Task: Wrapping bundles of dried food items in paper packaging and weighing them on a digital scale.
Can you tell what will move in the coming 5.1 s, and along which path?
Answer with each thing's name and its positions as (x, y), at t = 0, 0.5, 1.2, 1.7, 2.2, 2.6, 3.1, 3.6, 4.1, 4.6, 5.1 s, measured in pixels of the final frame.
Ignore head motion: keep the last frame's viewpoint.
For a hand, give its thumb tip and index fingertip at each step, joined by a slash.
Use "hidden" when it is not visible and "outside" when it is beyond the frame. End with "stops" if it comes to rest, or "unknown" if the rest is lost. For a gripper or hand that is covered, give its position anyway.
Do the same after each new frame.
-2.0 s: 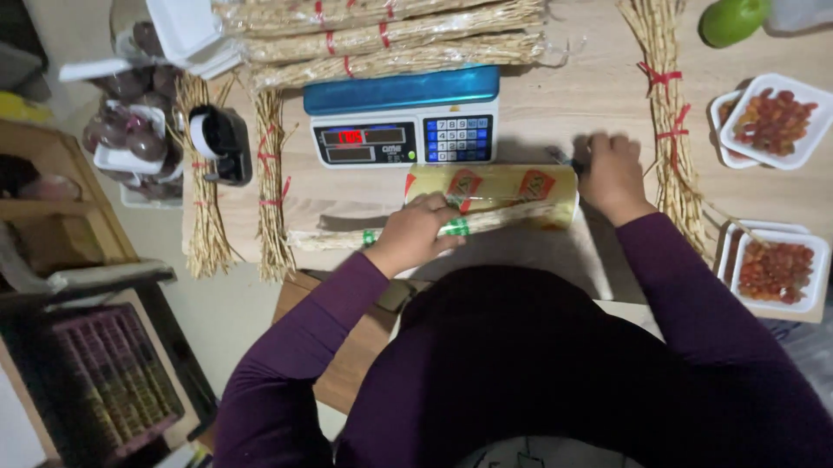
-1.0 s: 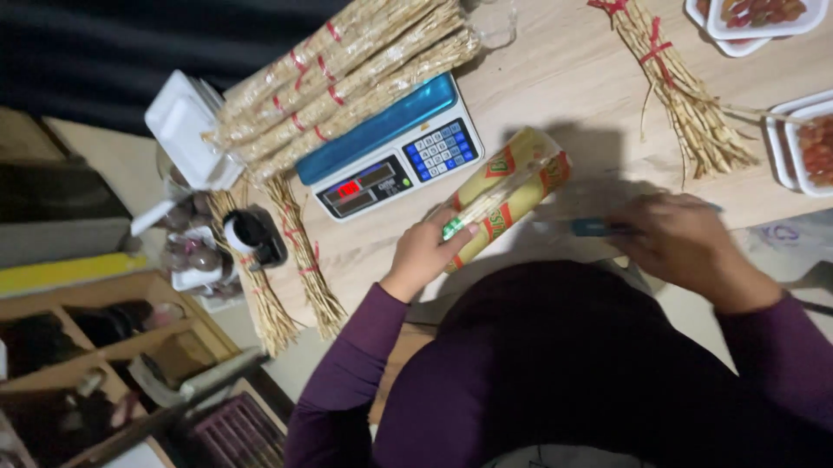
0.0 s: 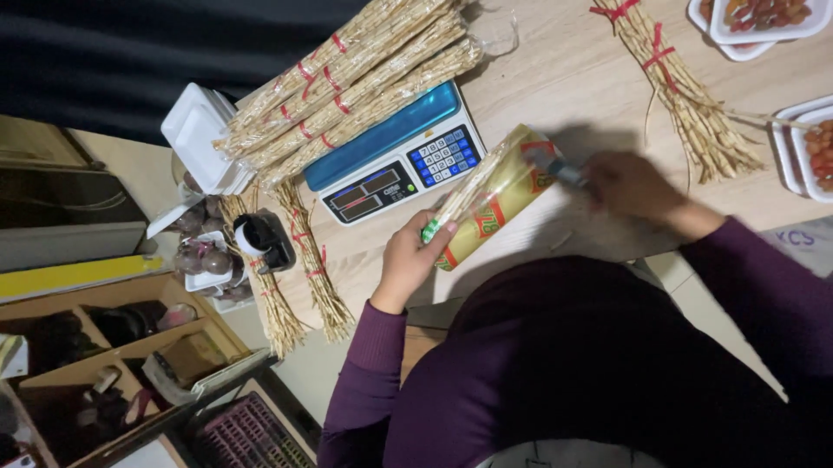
wrapped dried stick bundle with green print: (431, 231) (403, 218) (440, 248) (423, 248) (432, 223) (365, 80) (324, 56) hidden hidden hidden hidden
blue utility knife: (573, 174) (447, 263) (624, 127) stops
left hand: (457, 226)/(448, 225) (424, 209)/(420, 205) (477, 247)/(454, 231) (464, 249)/(447, 229) (433, 228)/(450, 204) (382, 92)/(393, 48) (342, 51)/(327, 19) (422, 262)/(408, 257) (456, 257)/(418, 235) (490, 239)/(471, 212) (489, 235)/(469, 215)
right hand: (591, 166)/(586, 178) (456, 255)/(463, 260) (484, 253)/(446, 215) (507, 249)/(504, 228) (558, 212)/(547, 210) (704, 71)/(630, 75) (721, 126)/(714, 117) (584, 175)/(563, 139) (564, 198)/(555, 184) (538, 197)/(533, 163) (509, 184)/(519, 184)

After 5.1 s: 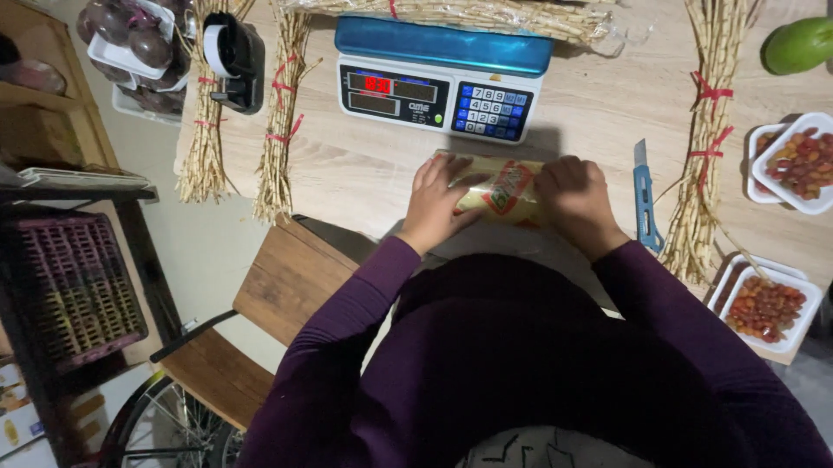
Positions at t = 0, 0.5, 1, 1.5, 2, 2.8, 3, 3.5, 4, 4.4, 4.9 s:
yellow cling film roll: (510, 190) (512, 193) (512, 192) (510, 190) (510, 191) (519, 190) (526, 197) (514, 201) (496, 215) (484, 209) (498, 188)
dried stick bundle with red ties: (707, 134) (707, 134) (707, 134) (707, 134) (707, 134) (707, 134) (707, 134) (706, 150) (600, 203) (588, 228) (599, 262)
left hand: (485, 214)/(481, 184) (479, 200)/(472, 191) (480, 197)/(467, 182) (480, 196)/(468, 185) (510, 198)/(501, 177) (508, 208)/(506, 192) (525, 223)/(527, 221) (498, 226)/(517, 226) (494, 258)/(510, 251) (476, 261)/(501, 261) (503, 216)/(508, 214)
right hand: (535, 180)/(544, 186) (543, 196)/(547, 184) (539, 186)/(549, 187) (540, 188)/(547, 186) (534, 175)/(546, 173) (534, 197)/(536, 187) (641, 117)/(647, 128) (685, 148)/(726, 133) (574, 220)/(574, 176) (570, 236)/(535, 196) (540, 253)/(535, 213)

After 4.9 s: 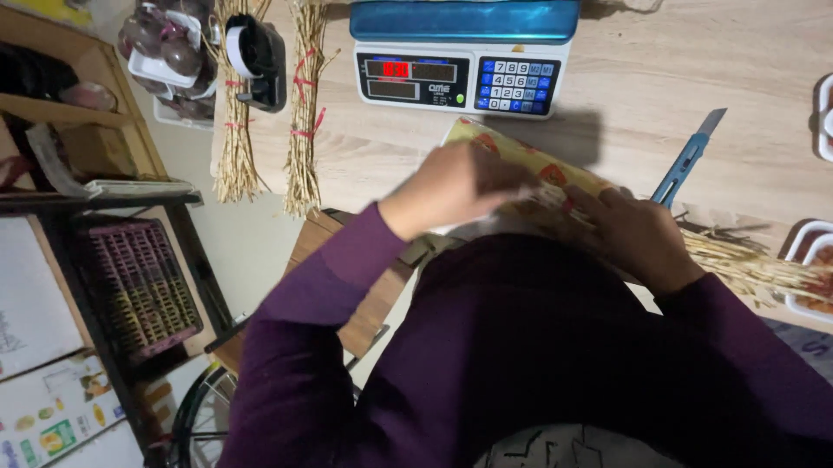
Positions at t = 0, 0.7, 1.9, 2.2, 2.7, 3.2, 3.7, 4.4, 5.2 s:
dried stick bundle with red ties: (644, 237) (636, 227) (621, 219) (606, 204) (589, 200) (579, 195) (539, 181) (511, 184) (491, 196)
left hand: (534, 191)/(539, 189) (519, 101)/(526, 73) (489, 211)/(506, 167) (464, 163)/(464, 105) (484, 216)/(500, 188) (513, 194)/(504, 183) (498, 206)/(486, 199) (503, 183)/(495, 175) (501, 218)/(488, 193)
right hand: (578, 231)/(571, 188) (586, 237)/(581, 196) (536, 224)/(551, 178) (542, 213)/(537, 193) (511, 212)/(509, 175) (510, 223)/(510, 171) (524, 164)/(519, 158) (511, 216)/(498, 162) (518, 225)/(492, 181)

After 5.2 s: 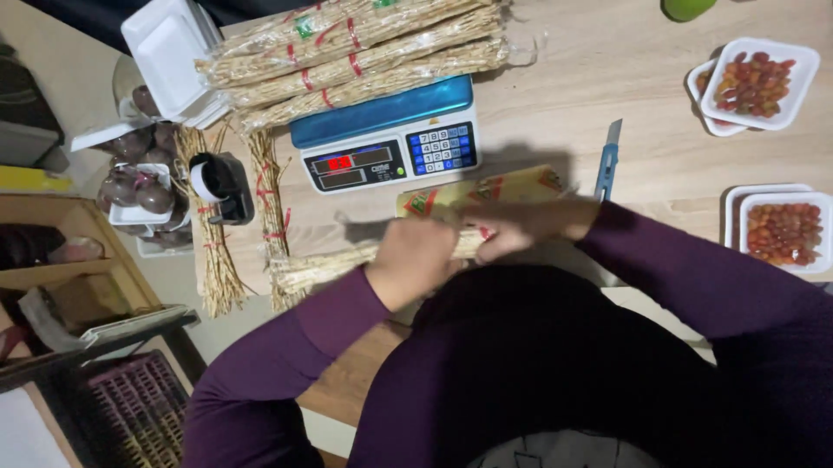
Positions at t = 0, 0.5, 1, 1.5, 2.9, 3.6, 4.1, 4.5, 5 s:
dried stick bundle with red ties: (445, 247) (437, 234) (424, 244) (415, 242) (415, 218) (405, 250) (414, 253) (411, 256) (407, 233)
left hand: (460, 264)/(443, 245) (452, 250)/(449, 209) (441, 260)/(446, 236) (461, 243)/(449, 239) (474, 225)/(474, 219) (456, 234)/(455, 235) (468, 268)/(444, 251) (469, 267)/(460, 254) (462, 235)/(465, 219)
right hand: (475, 266)/(442, 234) (480, 250)/(462, 233) (454, 269)/(442, 216) (453, 260)/(440, 243) (483, 234)/(460, 239) (451, 262)/(444, 237) (469, 265)/(471, 230) (472, 266)/(463, 218) (481, 254)/(473, 236)

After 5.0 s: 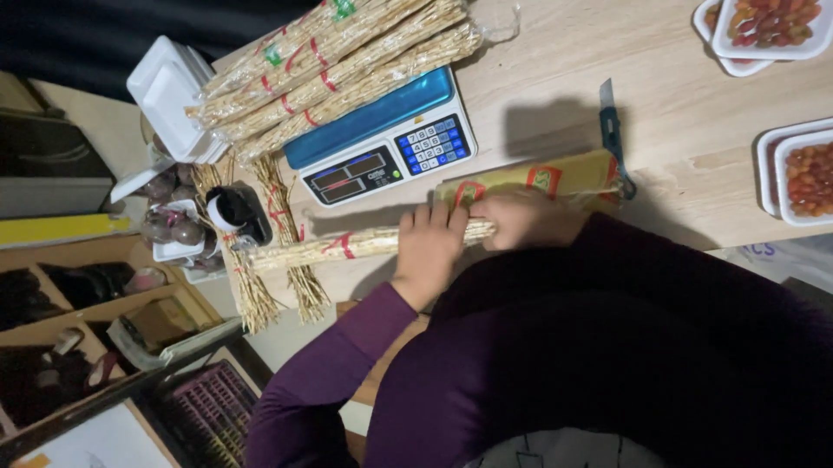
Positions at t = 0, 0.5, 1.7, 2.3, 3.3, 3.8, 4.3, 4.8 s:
blue utility knife: (613, 138) (606, 128) (551, 191) (582, 198) (593, 172) (553, 234) stops
dried stick bundle with red ties: (404, 238) (410, 249) (414, 228) (403, 224) (423, 221) (444, 235) (434, 239) (429, 249)
left hand: (458, 232)/(458, 216) (462, 252)/(466, 214) (459, 235)/(459, 206) (438, 230)/(436, 202) (440, 235)/(427, 196) (487, 227)/(472, 196) (476, 232)/(478, 190) (477, 230)/(480, 212)
right hand: (480, 249)/(473, 229) (602, 146)/(622, 122) (543, 203)/(539, 188) (594, 200)/(582, 200) (582, 166)/(571, 130) (486, 242)/(476, 190) (528, 208)/(503, 195) (530, 203)/(508, 165)

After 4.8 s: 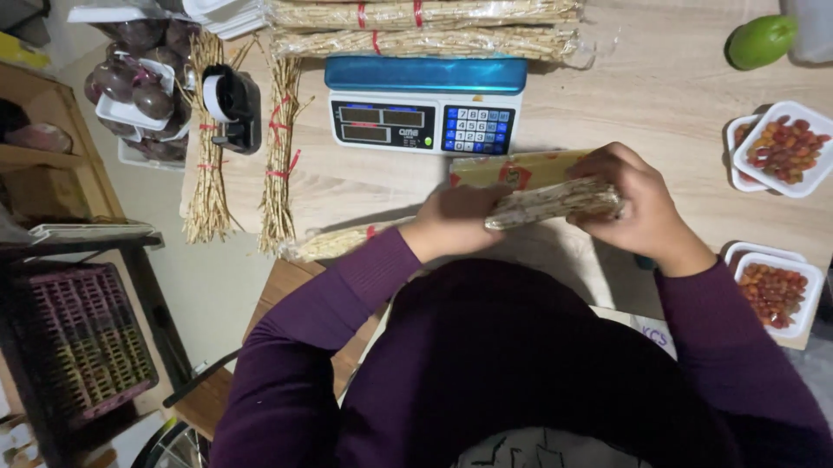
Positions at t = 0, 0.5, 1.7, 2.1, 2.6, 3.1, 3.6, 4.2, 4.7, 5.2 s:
dried stick bundle with red ties: (453, 222) (485, 201) (484, 160) (481, 173) (496, 179) (520, 184) (536, 197) (567, 196) (566, 210) (554, 212)
left hand: (509, 221)/(511, 208) (534, 202)/(548, 180) (324, 42)/(327, 55) (300, 32)/(311, 55) (343, 26)/(346, 43) (400, 39)/(412, 57) (442, 43)/(448, 57) (442, 49)/(469, 48) (432, 128)/(432, 130) (431, 56)/(433, 80)
right hand: (571, 215)/(572, 172) (760, 127)/(642, 136) (575, 253)/(570, 222) (584, 267)/(575, 233) (591, 273)/(581, 237) (562, 264)/(552, 235) (548, 248)/(557, 244) (571, 248)/(576, 238) (578, 245)/(585, 224) (576, 248)/(579, 222)

